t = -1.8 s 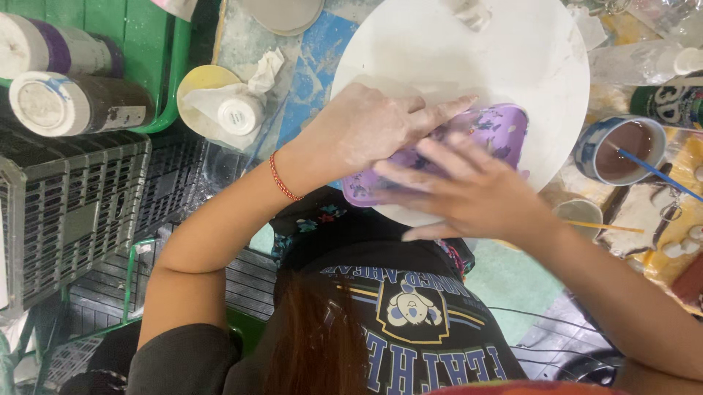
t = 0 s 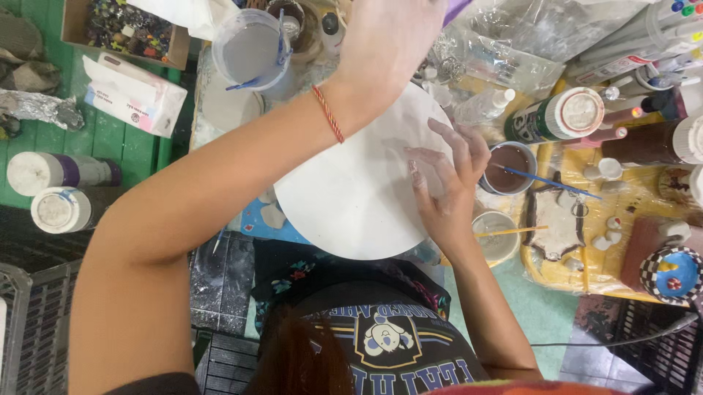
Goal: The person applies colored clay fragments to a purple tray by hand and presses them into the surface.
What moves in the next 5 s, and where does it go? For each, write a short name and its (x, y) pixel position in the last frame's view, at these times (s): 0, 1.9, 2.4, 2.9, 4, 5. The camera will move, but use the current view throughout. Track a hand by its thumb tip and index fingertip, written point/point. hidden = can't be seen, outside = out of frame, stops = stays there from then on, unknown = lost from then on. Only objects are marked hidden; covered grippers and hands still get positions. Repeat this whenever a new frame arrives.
purple paint-stained tray: hidden hidden (450, 37) (418, 34) (374, 110) (400, 172)
right hand: (415, 171)/(412, 156) (444, 82)/(435, 57) (432, 83)/(423, 58) (429, 50)/(434, 49) (422, 78)/(439, 65) (438, 130)/(454, 126)

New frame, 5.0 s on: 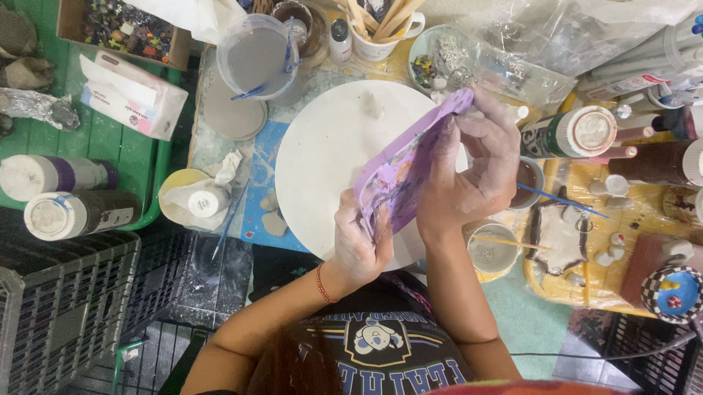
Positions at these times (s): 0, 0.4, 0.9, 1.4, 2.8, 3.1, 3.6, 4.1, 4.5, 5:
purple paint-stained tray: (406, 165) (407, 166) (408, 171) (408, 175) (395, 171) (389, 169) (385, 167) (375, 165) (353, 167) (356, 169)
left hand: (387, 213)/(370, 189) (387, 213)/(367, 188) (389, 222)/(384, 203) (389, 224)/(371, 213) (381, 215)/(365, 201) (377, 209)/(361, 189) (373, 200)/(356, 179) (356, 195)/(342, 168) (336, 191)/(322, 166) (337, 195)/(323, 172)
right hand: (447, 122)/(462, 119) (444, 125)/(484, 116) (453, 127)/(477, 104) (456, 128)/(475, 106) (432, 105)/(447, 91) (427, 97)/(436, 90) (415, 96)/(421, 94) (443, 77)/(449, 70) (443, 62)/(438, 58) (426, 63)/(420, 51)

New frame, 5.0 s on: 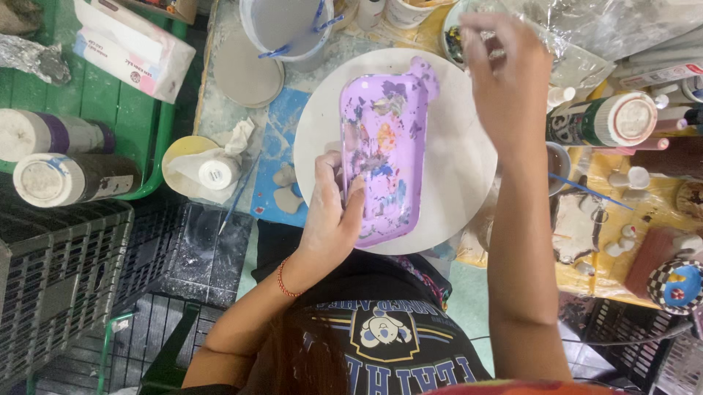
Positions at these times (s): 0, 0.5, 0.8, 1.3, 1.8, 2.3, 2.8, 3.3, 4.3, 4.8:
purple paint-stained tray: (383, 156) (411, 166) (411, 167) (409, 171) (411, 175) (408, 171) (408, 172) (406, 172) (409, 159) (421, 166)
left hand: (361, 184)/(347, 157) (384, 210)/(369, 185) (385, 215)/(370, 189) (383, 216)/(369, 193) (385, 218)/(371, 193) (384, 218)/(370, 191) (386, 219)/(373, 195) (383, 212)/(371, 191) (347, 181)/(365, 163) (346, 175)/(370, 164)
right hand: (473, 42)/(467, 27) (453, 115)/(462, 92) (456, 119)/(464, 97) (451, 124)/(460, 90) (454, 124)/(461, 117) (450, 118)/(464, 86) (447, 117)/(456, 101) (449, 110)/(470, 78) (492, 13)/(503, 29) (485, 20)/(501, 28)

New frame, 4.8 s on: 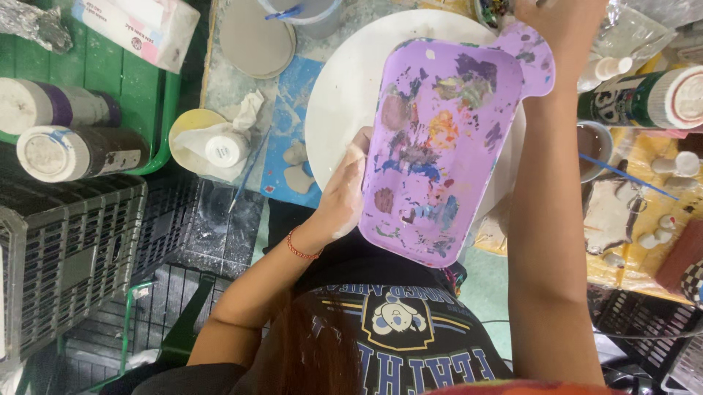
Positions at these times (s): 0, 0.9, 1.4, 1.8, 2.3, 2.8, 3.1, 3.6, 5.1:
purple paint-stained tray: (439, 148) (409, 153) (420, 152) (420, 152) (420, 152) (420, 152) (420, 152) (434, 162) (460, 164)
left hand: (358, 157)/(384, 145) (373, 161)/(371, 133) (398, 189)/(378, 117) (428, 223)/(440, 175) (442, 201)/(456, 177) (424, 189)/(422, 170) (427, 189)/(425, 179) (404, 179)/(402, 138) (390, 147)/(423, 91)
right hand: outside (535, 19)/(531, 10) (436, 170)/(467, 117) (457, 166)/(475, 123) (476, 162)/(482, 157) (451, 164)/(453, 172) (447, 161)/(444, 144) (457, 155)/(479, 121) (524, 162)/(532, 150)

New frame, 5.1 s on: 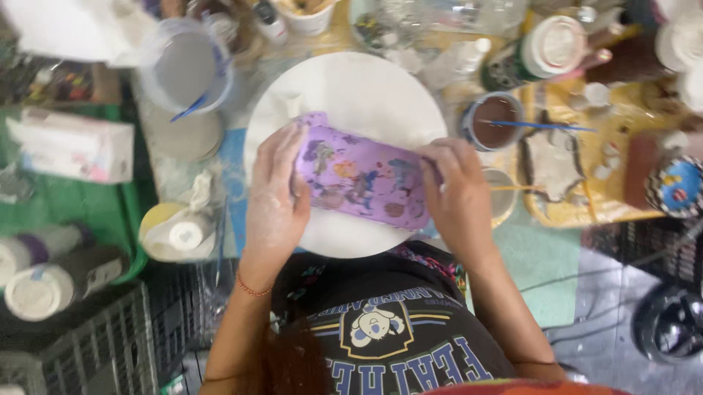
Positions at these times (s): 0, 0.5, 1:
purple paint-stained tray: (362, 179) (330, 179) (337, 172)
small white bottle: (188, 234) (188, 234) (185, 203)
left hand: (298, 179)/(301, 125) (259, 197)/(240, 203) (205, 206)/(167, 182)
right hand: (420, 163)/(421, 151) (355, 151)/(352, 128) (360, 156)/(354, 130)

